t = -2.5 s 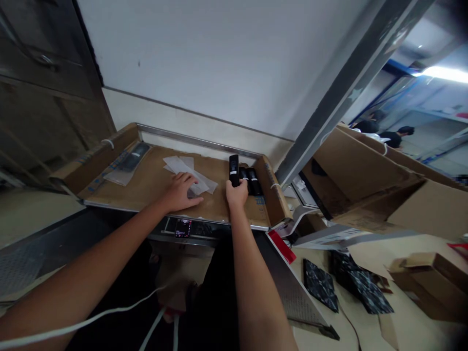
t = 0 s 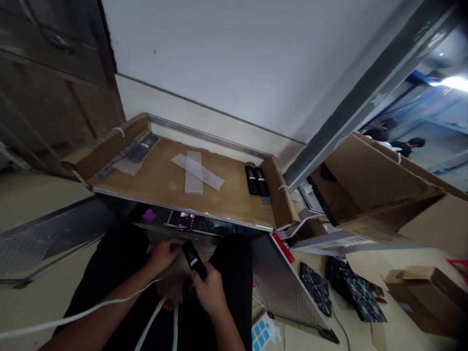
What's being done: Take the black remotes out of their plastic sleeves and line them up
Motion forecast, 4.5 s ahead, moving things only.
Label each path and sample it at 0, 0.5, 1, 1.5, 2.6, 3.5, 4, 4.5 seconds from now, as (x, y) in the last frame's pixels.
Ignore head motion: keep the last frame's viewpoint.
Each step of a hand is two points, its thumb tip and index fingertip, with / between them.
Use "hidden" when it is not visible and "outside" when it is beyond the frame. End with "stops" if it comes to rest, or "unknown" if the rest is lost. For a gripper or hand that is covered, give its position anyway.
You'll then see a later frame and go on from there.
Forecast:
black remote with white label: (195, 261) (193, 263) (192, 259) (187, 257) hidden (182, 267) (152, 173) (156, 151)
clear plastic sleeve: (155, 244) (159, 243) (177, 236) (181, 252) (183, 259) (184, 283) (148, 188) (148, 159)
left hand: (179, 247)/(181, 249) (181, 246)/(185, 247) (186, 254)/(188, 256) (189, 266)/(193, 269) (194, 268)/(191, 274) (182, 248)/(182, 257) (158, 156)/(156, 162) (166, 164)/(164, 157)
right hand: (193, 271)/(194, 272) (194, 274)/(193, 271) (192, 267)/(191, 266) (195, 258)/(189, 256) (197, 253)/(191, 259) (184, 277)/(178, 271) (192, 271)/(184, 272) (194, 265)/(188, 264)

